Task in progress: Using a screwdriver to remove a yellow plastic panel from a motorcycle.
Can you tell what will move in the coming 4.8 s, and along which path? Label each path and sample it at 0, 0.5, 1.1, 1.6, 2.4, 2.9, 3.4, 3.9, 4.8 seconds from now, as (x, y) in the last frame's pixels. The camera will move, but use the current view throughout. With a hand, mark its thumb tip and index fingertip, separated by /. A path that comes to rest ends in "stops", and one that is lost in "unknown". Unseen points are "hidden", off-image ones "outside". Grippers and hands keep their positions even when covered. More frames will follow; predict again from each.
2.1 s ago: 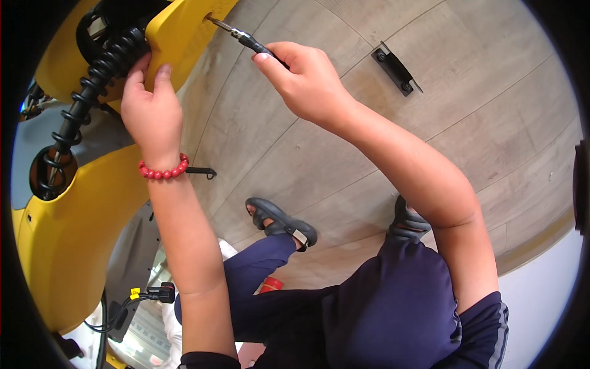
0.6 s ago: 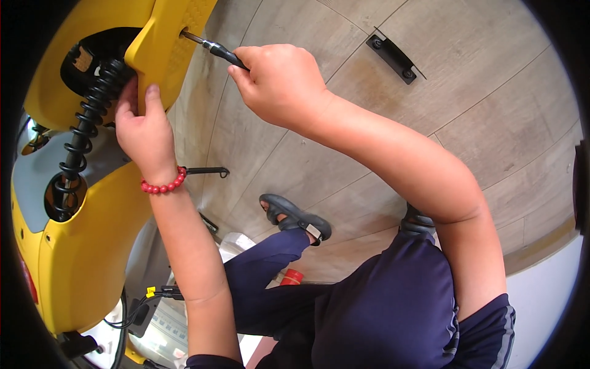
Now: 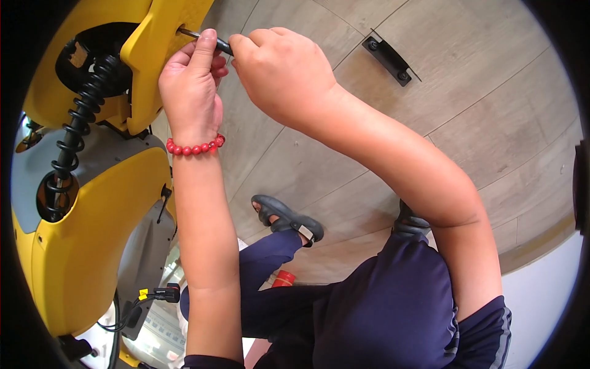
black L-shaped screwdriver: (221, 45) (228, 50) (236, 39) (231, 50) (237, 50) (241, 46) (245, 47) (240, 51) (239, 49)
left hand: (206, 35)/(211, 41) (196, 37)/(210, 30) (211, 30)/(219, 20) (208, 36)/(221, 22) (209, 35)/(216, 23) (213, 35)/(217, 23) (215, 36)/(219, 22) (214, 42)/(220, 26) (215, 37)/(224, 28)
right hand: (252, 71)/(250, 59) (244, 73)/(245, 89) (259, 64)/(273, 48) (237, 77)/(241, 71) (256, 53)/(259, 73) (272, 44)/(263, 53) (284, 30)/(269, 42) (280, 38)/(261, 52) (263, 69)/(275, 68)

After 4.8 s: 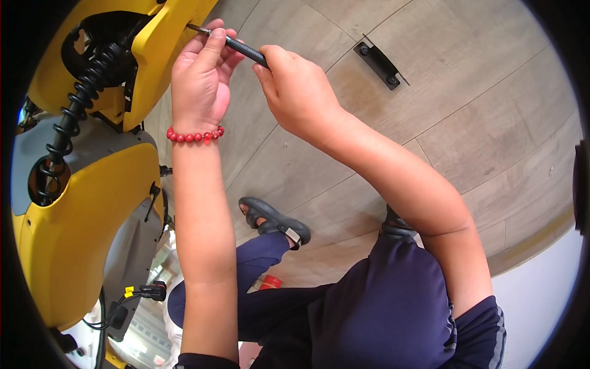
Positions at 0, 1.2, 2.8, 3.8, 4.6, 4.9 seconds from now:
black L-shaped screwdriver: (238, 46) (291, 75) (427, 93) (422, 82) hidden hidden
long yellow plastic panel: (165, 42) (189, 42) (180, 47) (195, 33) (187, 51) (192, 64)
left hand: (215, 34)/(224, 25) (175, 74)/(168, 50) (180, 66)/(183, 43) (182, 45)/(183, 27) (179, 82)/(176, 63) (161, 128)/(157, 118)
right hand: (259, 67)/(270, 67) (302, 88)/(307, 94) (433, 105)/(432, 92) (426, 92)/(430, 72) (231, 2)/(233, 13) outside/(236, 10)

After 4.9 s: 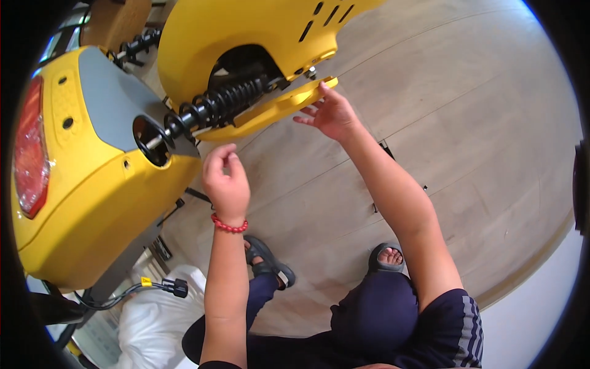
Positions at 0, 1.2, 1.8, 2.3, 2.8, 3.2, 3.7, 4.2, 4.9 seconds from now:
black L-shaped screwdriver: hidden hidden hidden (411, 182) (304, 168) (263, 171) (257, 159) (257, 158) (261, 155)
long yellow plastic panel: (267, 113) (272, 100) (266, 95) (261, 107) (251, 106) (239, 109) (227, 121) (224, 122) (223, 125)
left hand: (234, 154)/(234, 145) (213, 126)/(227, 116) (205, 121)/(223, 112) (210, 113)/(231, 109) (210, 108)/(230, 100) stops
right hand: (321, 80)/(308, 84) (328, 68)/(314, 65) (401, 153)/(406, 140) (417, 193)/(420, 186) (328, 186)/(335, 183) (265, 185)/(266, 184) (262, 175)/(262, 174) (263, 170)/(257, 171) (264, 168)/(265, 162)

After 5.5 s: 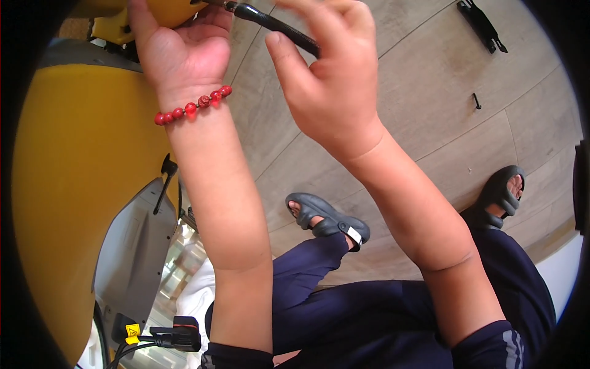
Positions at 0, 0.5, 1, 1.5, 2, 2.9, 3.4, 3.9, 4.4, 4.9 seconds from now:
black L-shaped screwdriver: (272, 25) (271, 31) (271, 22) (278, 26) (266, 28) (257, 34) (274, 30) (269, 37) (264, 45) (264, 32)
long yellow plastic panel: (173, 9) (176, 9) outside outside (183, 1) outside outside outside outside outside
left hand: outside outside outside outside outside (141, 7)/outside (140, 12)/outside (143, 11)/outside stops
right hand: (298, 24)/outside (310, 22)/(295, 21) (314, 26)/(315, 5) (305, 47)/(311, 18) (298, 16)/(260, 41) (283, 40)/(274, 65) (309, 31)/(314, 17) (292, 61)/(310, 23) (316, 51)/(290, 40) (286, 45)/(283, 29)

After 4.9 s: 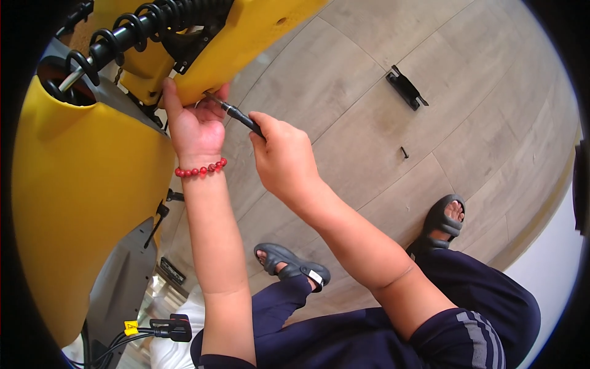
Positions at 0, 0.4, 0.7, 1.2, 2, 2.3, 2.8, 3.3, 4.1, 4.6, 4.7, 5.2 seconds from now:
black L-shaped screwdriver: (242, 118) (250, 107) (244, 114) (255, 104) (245, 111) (251, 114) (245, 113) (247, 119) (251, 106) (247, 110) stops
long yellow plastic panel: (244, 35) (230, 44) (219, 53) (209, 66) (197, 79) (197, 78) (194, 80) (192, 84) stops
left hand: (164, 80)/(193, 71) (163, 79)/(195, 72) (163, 80)/(193, 70) (163, 78)/(192, 64) (163, 71)/(194, 58) (165, 69)/(197, 56) (163, 70)/(191, 57) (163, 70)/(190, 56) (164, 69)/(192, 56) (167, 69)/(196, 55) (166, 68)/(195, 54) (163, 69)/(191, 56)
right hand: (256, 129)/(254, 116) (255, 123)/(254, 101) (246, 126)/(250, 103) (277, 100)/(255, 95) (255, 127)/(249, 133) (268, 116)/(270, 92) (254, 130)/(263, 122) (271, 110)/(252, 120) (278, 108)/(270, 92) (262, 126)/(264, 111) (262, 126)/(262, 107) (257, 122)/(253, 117)

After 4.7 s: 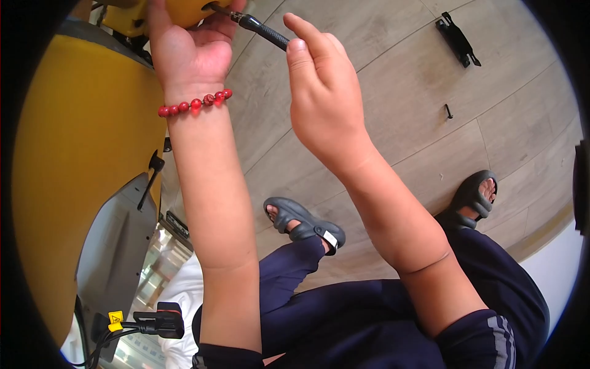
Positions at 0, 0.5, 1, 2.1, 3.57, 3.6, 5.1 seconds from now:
black L-shaped screwdriver: (265, 32) (262, 34) (261, 40) (264, 43) (248, 52) (247, 52) (259, 38)
long yellow plastic panel: (188, 9) (187, 10) (189, 11) outside outside outside (197, 5)
left hand: outside outside outside (149, 7)/outside (153, 3)/outside (153, 3)/outside outside
right hand: (285, 50)/(285, 29) (278, 47)/(272, 43) (275, 35)/(308, 12) (286, 52)/(278, 47) (265, 59)/(265, 87) (264, 59)/(266, 86) (261, 42)/(259, 59)

